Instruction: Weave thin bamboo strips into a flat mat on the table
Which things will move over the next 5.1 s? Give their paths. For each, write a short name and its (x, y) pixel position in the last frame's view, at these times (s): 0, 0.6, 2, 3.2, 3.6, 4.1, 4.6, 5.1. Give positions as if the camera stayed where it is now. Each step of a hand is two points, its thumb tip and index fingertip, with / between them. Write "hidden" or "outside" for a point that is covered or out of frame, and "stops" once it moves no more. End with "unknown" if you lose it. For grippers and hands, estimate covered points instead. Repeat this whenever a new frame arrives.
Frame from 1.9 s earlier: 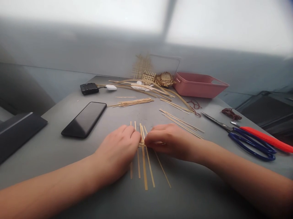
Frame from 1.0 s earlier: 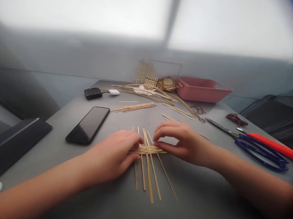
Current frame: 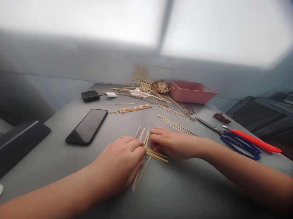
left hand: (141, 159)/(146, 159) (144, 163)/(150, 159) (150, 183)/(150, 160) (135, 151)/(136, 144) (134, 148)/(136, 150) (142, 153)/(139, 148) (142, 152)/(139, 152) (143, 153)/(139, 144)
right hand: (156, 147)/(158, 153) (154, 145)/(158, 152) (149, 143)/(146, 147) (149, 142)/(144, 143) (151, 142)/(153, 146) (147, 148)/(149, 144) (148, 147)/(151, 146) (148, 148)/(145, 140)

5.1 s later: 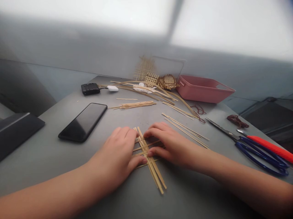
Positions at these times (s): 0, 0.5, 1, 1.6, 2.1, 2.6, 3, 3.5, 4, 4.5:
woven bamboo strip lattice: (146, 153) (146, 152) (150, 154) (150, 155) (148, 152) (148, 153) (149, 154) (150, 149) (150, 157) (151, 158)
left hand: (143, 157)/(139, 147) (144, 156)/(138, 150) (144, 159)/(150, 160) (145, 160)/(150, 160) (138, 139)/(130, 146) (137, 143)/(131, 147) (140, 147)/(134, 149) (145, 144)/(135, 142) (147, 162)/(153, 159) (154, 168)/(158, 175)
right hand: (149, 151)/(146, 142) (149, 152)/(148, 145) (161, 158)/(161, 164) (160, 160)/(161, 165) (165, 143)/(169, 146) (167, 122)/(169, 127) (166, 120)/(169, 125) (166, 123)/(160, 119) (156, 139)/(153, 142) (154, 142)/(151, 146)

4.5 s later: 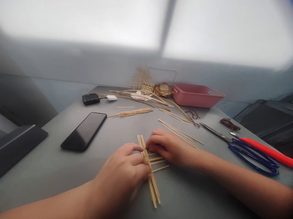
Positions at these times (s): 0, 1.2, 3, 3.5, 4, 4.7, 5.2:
woven bamboo strip lattice: (147, 162) (147, 162) (149, 162) (144, 162) (145, 161) (149, 163) (140, 145)
left hand: (149, 171)/(154, 178) (146, 169)/(153, 167) (150, 168)/(154, 171) (145, 170)/(146, 171) (144, 168)/(151, 169) (142, 140)/(135, 150) (142, 141)/(136, 155)
right hand: (151, 147)/(148, 152) (155, 155)/(156, 159) unknown

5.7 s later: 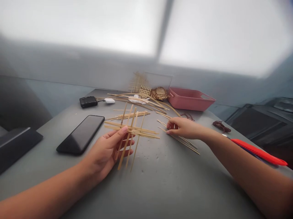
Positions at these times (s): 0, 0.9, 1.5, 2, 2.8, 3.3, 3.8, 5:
woven bamboo strip lattice: (130, 131) (131, 131) (120, 124) (123, 129) (130, 142) (130, 145) (131, 146) (135, 151)
single thin bamboo strip: hidden hidden (157, 126) (156, 129) (165, 127) (162, 130) (158, 133) (160, 131)
small bunch of thin bamboo strips: (178, 136) (170, 137) (144, 130) stops
left hand: (127, 130)/(130, 132) (126, 132)/(129, 132) (117, 127)/(119, 127) (119, 129)/(122, 129) (134, 139)/(131, 143) (132, 138)/(131, 146) (133, 141)/(133, 148) (141, 147)/(138, 153)
right hand: (168, 132)/(169, 132) (178, 141)/(179, 139) (154, 127)/(151, 128) (151, 138)/(153, 144) (157, 128)/(159, 131) (156, 126)/(155, 129) (155, 131)/(154, 136) (156, 132)/(156, 137)

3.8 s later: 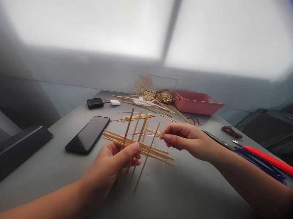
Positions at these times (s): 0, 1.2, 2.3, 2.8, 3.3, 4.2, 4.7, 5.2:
woven bamboo strip lattice: (138, 148) (143, 154) (141, 152) (142, 154) (142, 154) (139, 151) (138, 153) (139, 154)
single thin bamboo strip: (165, 136) (167, 135) (172, 144) (173, 145) (172, 143) (172, 143) (173, 143) (174, 144)
left hand: (141, 143)/(139, 151) (149, 150)/(145, 157) (146, 145)/(143, 150) (150, 152)/(150, 152) (149, 149)/(146, 150) (148, 146)/(141, 151) (156, 164)/(150, 162) (157, 167)/(150, 162)
right hand: (162, 135)/(161, 139) (163, 135)/(163, 141) (153, 143)/(160, 147) (153, 144)/(162, 149) (154, 147)/(159, 148) (150, 146)/(152, 147) (149, 150)/(154, 154) (149, 151)/(155, 155)

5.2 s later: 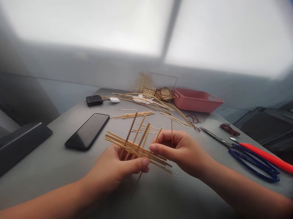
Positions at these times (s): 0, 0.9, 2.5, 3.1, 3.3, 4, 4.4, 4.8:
woven bamboo strip lattice: (137, 150) (133, 149) hidden (133, 151) (134, 150) (135, 152) (134, 152) (144, 148)
single thin bamboo strip: (172, 140) (164, 138) (163, 138) (162, 142) (162, 141) (161, 136) (161, 135) (164, 132)
right hand: (147, 147)/(153, 151) (157, 139)/(163, 149) (156, 139)/(162, 144) (153, 145)/(171, 143) (154, 145)/(169, 133) (157, 134)/(159, 138) (157, 134)/(162, 133) (161, 131)/(166, 132)

